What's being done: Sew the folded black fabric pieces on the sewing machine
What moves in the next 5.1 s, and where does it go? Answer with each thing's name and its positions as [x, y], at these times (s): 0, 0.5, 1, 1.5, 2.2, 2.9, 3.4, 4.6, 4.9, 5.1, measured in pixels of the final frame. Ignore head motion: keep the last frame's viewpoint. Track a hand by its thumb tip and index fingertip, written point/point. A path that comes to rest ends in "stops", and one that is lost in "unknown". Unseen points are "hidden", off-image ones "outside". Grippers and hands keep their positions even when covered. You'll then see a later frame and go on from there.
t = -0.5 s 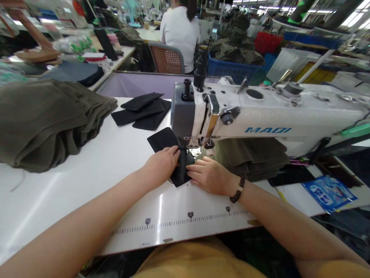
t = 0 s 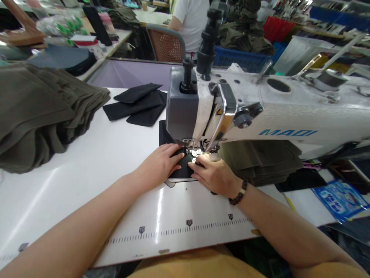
folded black fabric piece: [175, 153] [175, 151] [174, 147] [170, 142] [165, 136] [164, 138] [148, 171] [151, 150] [152, 145] [149, 144]
left hand: [181, 165]/[183, 155] [180, 163]/[183, 153] [180, 162]/[183, 154] [181, 166]/[184, 162] [182, 157]/[184, 157] [182, 155]/[184, 153] [189, 176]/[185, 168] [180, 165]/[186, 162] [181, 157]/[185, 158] [180, 158]/[183, 159]
right hand: [192, 174]/[190, 165] [190, 175]/[188, 162] [191, 175]/[189, 162] [190, 176]/[189, 166] [192, 170]/[191, 161] [192, 170]/[191, 161] [195, 169]/[189, 164] [197, 168]/[190, 162] stops

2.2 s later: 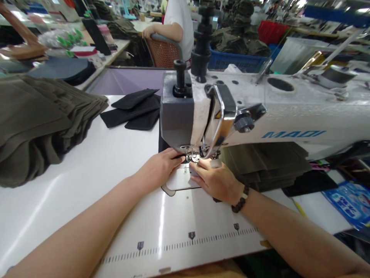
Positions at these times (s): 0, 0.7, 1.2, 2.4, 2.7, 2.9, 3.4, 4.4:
folded black fabric piece: [164, 142] [162, 144] [147, 179] [149, 158] [150, 152] [147, 151] [131, 147] [174, 154]
left hand: [182, 163]/[185, 163] [182, 161]/[185, 159] [190, 184]/[185, 174] [181, 172]/[186, 168] [181, 163]/[185, 164] [180, 165]/[184, 165] [139, 156]/[154, 137] [182, 168]/[183, 161]
right hand: [193, 177]/[191, 167] [193, 177]/[192, 167] [196, 175]/[189, 170] [199, 174]/[191, 168] [200, 174]/[191, 170] [200, 174]/[191, 171] [198, 170]/[191, 172] [196, 178]/[192, 173]

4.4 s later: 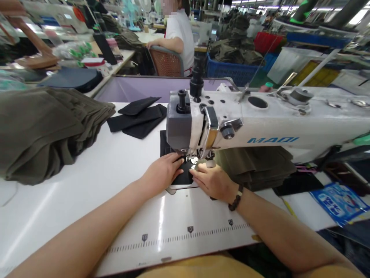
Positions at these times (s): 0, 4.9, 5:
right hand: [194, 178]/[191, 174] [190, 187]/[192, 181] [190, 186]/[191, 179]

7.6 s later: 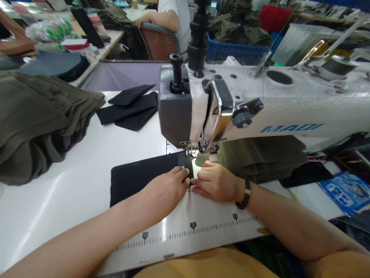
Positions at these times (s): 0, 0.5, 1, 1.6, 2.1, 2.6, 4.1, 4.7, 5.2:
folded black fabric piece: [149, 175] [150, 171] [149, 160] [147, 149] [138, 149] [149, 118] stops
olive and black fabric piece: [263, 151] [263, 151] [263, 151] [263, 151] [263, 151] [263, 151] [279, 217] [180, 253] [156, 209]
left hand: [186, 184]/[188, 188] [184, 182]/[185, 186] [179, 174]/[185, 170] [179, 161]/[187, 160] [171, 164]/[177, 161] [148, 159]/[165, 154] [207, 224]/[225, 211] [130, 261]/[149, 249] [103, 231]/[123, 210]
right hand: [192, 188]/[197, 186] [192, 187]/[197, 183] [191, 176]/[191, 170] [192, 174]/[190, 164] [188, 171]/[189, 166] unknown

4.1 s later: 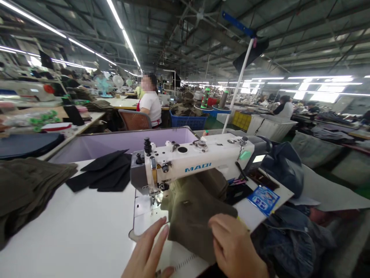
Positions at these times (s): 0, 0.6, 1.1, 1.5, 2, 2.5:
olive and black fabric piece: [197, 216] outside [122, 262] [120, 263] [118, 262] [122, 262]
left hand: [167, 257]/[172, 228] outside outside outside outside/[78, 274] outside
right hand: [217, 234]/[209, 237] outside [165, 272]/[155, 275] [158, 244]/[157, 248] [156, 242]/[153, 236] [157, 242]/[153, 241]

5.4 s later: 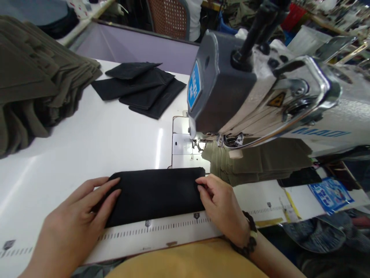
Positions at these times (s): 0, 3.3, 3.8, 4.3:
olive and black fabric piece: [156, 195] [141, 193] [156, 181] [163, 132]
left hand: [114, 193]/[118, 181] [143, 212]/[128, 176] [148, 204]/[152, 179] [171, 161]/[180, 148]

